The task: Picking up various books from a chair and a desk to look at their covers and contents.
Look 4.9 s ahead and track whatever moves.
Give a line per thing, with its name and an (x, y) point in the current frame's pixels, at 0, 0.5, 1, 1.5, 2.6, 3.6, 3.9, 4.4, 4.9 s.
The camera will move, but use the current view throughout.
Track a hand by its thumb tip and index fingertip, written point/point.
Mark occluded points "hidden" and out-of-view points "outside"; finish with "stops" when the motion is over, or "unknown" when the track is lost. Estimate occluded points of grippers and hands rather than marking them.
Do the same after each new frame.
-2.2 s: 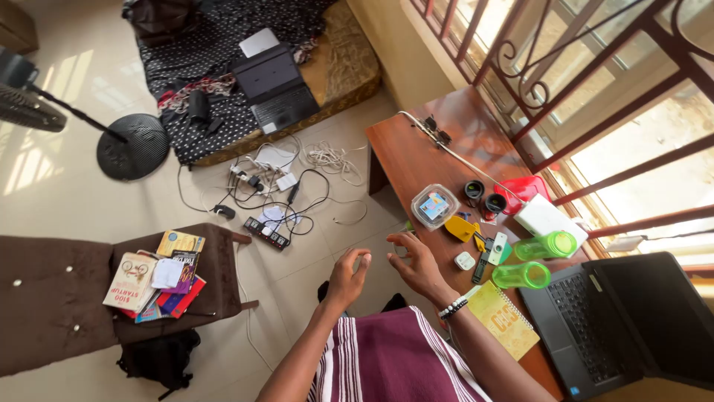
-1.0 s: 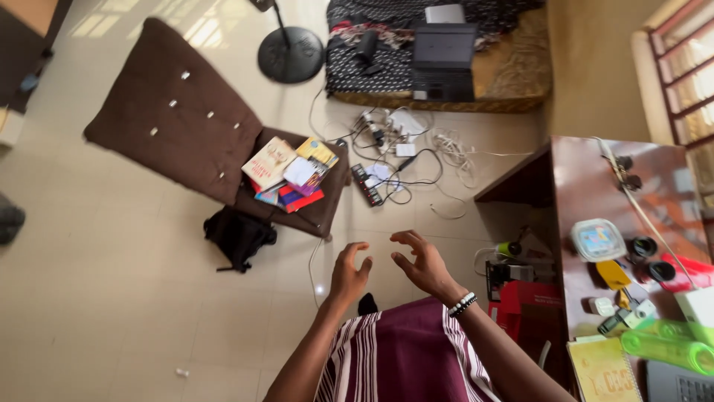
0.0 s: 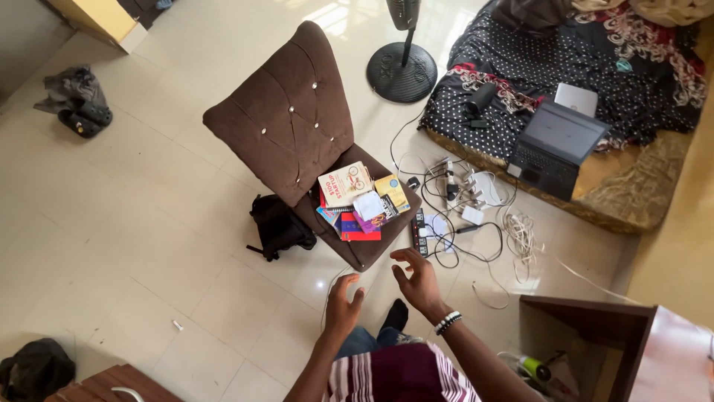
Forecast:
cream $100 Startup book: (346, 184) (346, 184) (346, 184) (354, 187) (434, 221) (535, 392) outside outside outside
left hand: (362, 290)/(357, 277) (352, 225)/(339, 212) (348, 195)/(324, 186) (341, 187)/(330, 185) (413, 212)/(411, 204) (573, 386)/(587, 387) outside/(618, 392) outside outside
right hand: (395, 267)/(392, 255) (384, 188)/(386, 174) (368, 178)/(380, 162) (368, 172)/(372, 169) (445, 245)/(448, 234) outside outside outside outside

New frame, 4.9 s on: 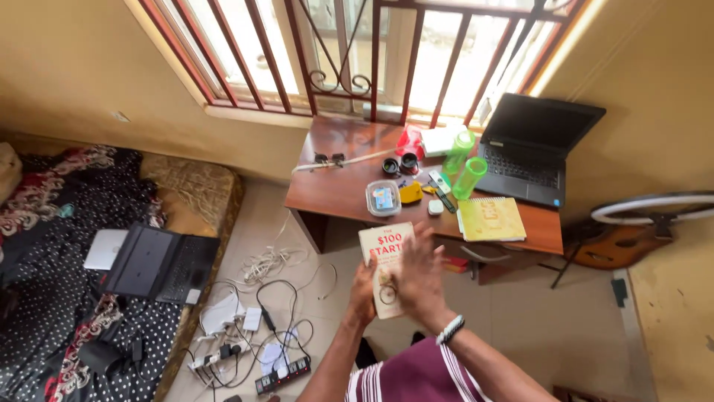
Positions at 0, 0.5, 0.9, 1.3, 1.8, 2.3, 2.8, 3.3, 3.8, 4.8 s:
cream $100 Startup book: (388, 266) (390, 267) (394, 266) (386, 258) (401, 252) (407, 251) (401, 254) (393, 261) (388, 267) (386, 267)
left hand: (372, 256)/(386, 254) (374, 255)/(385, 250) (372, 255)/(385, 247) (351, 252)/(365, 271) (409, 246)/(405, 220) (419, 256)/(399, 227) (407, 247)/(367, 234) (360, 251)/(387, 241) (367, 262)/(387, 249) (372, 266)/(384, 247)
right hand: (395, 262)/(419, 231) (389, 251)/(404, 214) (382, 251)/(377, 221) (398, 245)/(395, 232) (414, 236)/(405, 233) (424, 234)/(416, 231) (423, 235)/(410, 231) (410, 240)/(398, 250) stops

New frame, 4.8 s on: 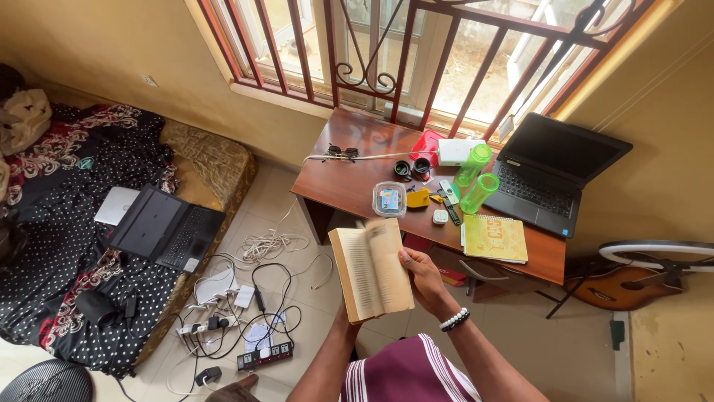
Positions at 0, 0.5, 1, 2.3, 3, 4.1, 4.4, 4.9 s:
cream $100 Startup book: (373, 269) (373, 268) (370, 268) (380, 265) (361, 235) (337, 156) (330, 139) (316, 115)
left hand: (360, 266)/(376, 250) (359, 263)/(377, 248) (359, 261)/(377, 248) (364, 261)/(353, 234) (343, 263)/(342, 239) (321, 206)/(320, 182) (316, 189)/(314, 165) (300, 158)/(304, 139)
right hand: (402, 250)/(386, 255) (404, 246)/(389, 251) (400, 247)/(388, 251) (395, 261)/(389, 258) (390, 236)/(381, 233) (357, 182)/(357, 171) (350, 169)/(351, 155) (334, 147)/(338, 143)

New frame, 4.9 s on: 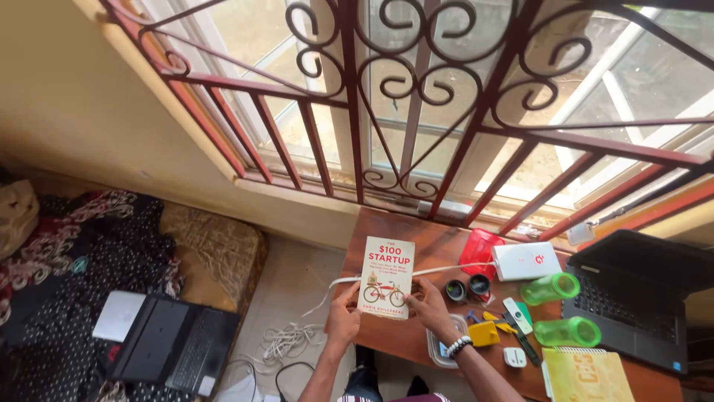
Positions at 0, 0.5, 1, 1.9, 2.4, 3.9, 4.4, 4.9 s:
cream $100 Startup book: (386, 277) (378, 241) (382, 239) (381, 240) (380, 238) (372, 239) stops
left hand: (360, 310)/(360, 280) (353, 258)/(354, 239) (358, 257)/(361, 236) (368, 256)/(359, 233) (365, 255)/(352, 231) (370, 392)/(355, 369) outside outside
right hand: (403, 294)/(404, 282) (390, 253)/(394, 246) (393, 249)/(398, 241) (393, 249)/(398, 244) (393, 249)/(400, 245) (407, 366)/(406, 357) outside outside

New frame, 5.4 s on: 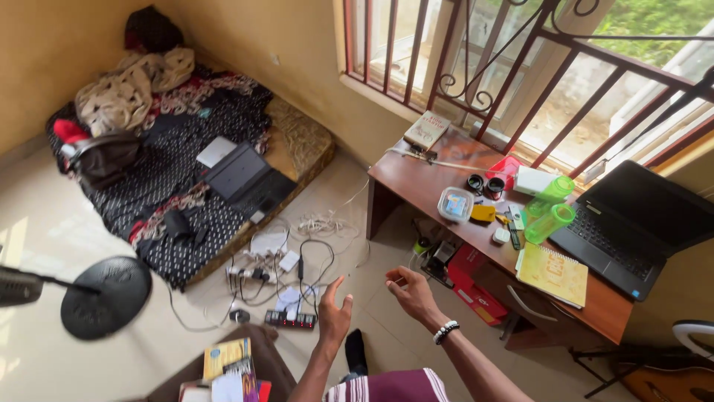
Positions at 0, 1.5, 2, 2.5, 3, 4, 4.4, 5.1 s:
white and red Think and Grow Rich book: (197, 395) (197, 395) (197, 395) outside outside (175, 391) (197, 364) (279, 349)
left hand: (349, 296)/(341, 276) outside outside outside outside outside outside (201, 358)/(198, 345)
right hand: (389, 282)/(390, 277) outside outside outside/(156, 390) outside/(157, 385) (155, 401)/(158, 383) (182, 374)/(192, 363) (260, 384)/(255, 378)

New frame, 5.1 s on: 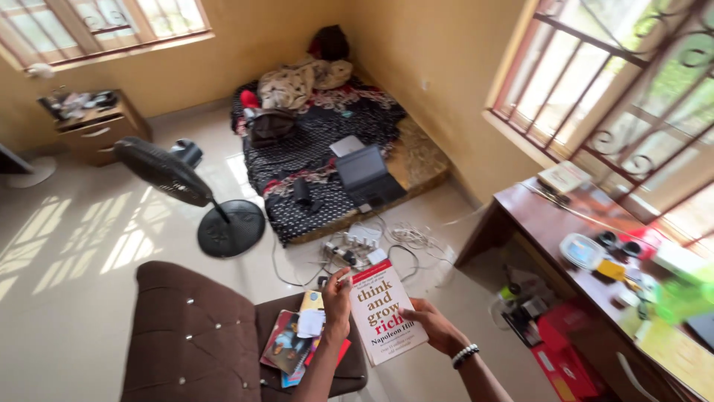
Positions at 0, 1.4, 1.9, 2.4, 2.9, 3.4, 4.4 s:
white and red Think and Grow Rich book: (386, 312) (454, 332) (478, 329) (493, 334) (480, 336) (492, 350) (479, 341)
left hand: (350, 279)/(349, 269) (492, 340)/(493, 304) (517, 362)/(514, 320) (483, 304)/(479, 313) (476, 313)/(491, 315) (485, 324)/(498, 330) (477, 318)/(478, 332)
right hand: (400, 313)/(391, 310) (500, 325)/(482, 311) (531, 323)/(505, 315) (549, 328)/(518, 323) (503, 345)/(526, 321) (514, 325)/(529, 304) (509, 335)/(531, 316)

